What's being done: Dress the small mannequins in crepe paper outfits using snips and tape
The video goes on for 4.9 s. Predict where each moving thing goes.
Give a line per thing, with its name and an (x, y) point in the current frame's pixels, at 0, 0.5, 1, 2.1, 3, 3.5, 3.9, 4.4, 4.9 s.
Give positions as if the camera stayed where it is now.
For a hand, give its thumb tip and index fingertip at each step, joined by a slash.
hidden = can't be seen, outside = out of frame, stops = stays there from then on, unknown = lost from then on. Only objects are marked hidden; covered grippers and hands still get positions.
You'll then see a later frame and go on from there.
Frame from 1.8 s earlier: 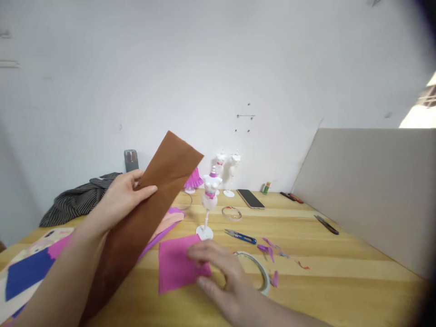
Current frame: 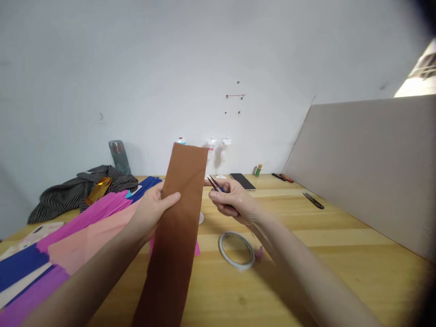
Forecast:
brown crepe paper strip: (176, 234) (114, 142) hidden (164, 247) (160, 272) (179, 265) (173, 264) (193, 281) (197, 280)
blue-handled thread snips: (217, 186) (212, 201) (227, 184) (230, 189) (211, 251) (213, 252) (214, 252) (216, 253) (215, 238)
left hand: (185, 191)/(185, 182) (129, 159)/(118, 146) unknown
right hand: (209, 193)/(199, 186) (196, 205)/(193, 209) (206, 190)/(202, 175) (230, 193)/(223, 205) (202, 258)/(213, 261) (203, 255)/(199, 258) unknown

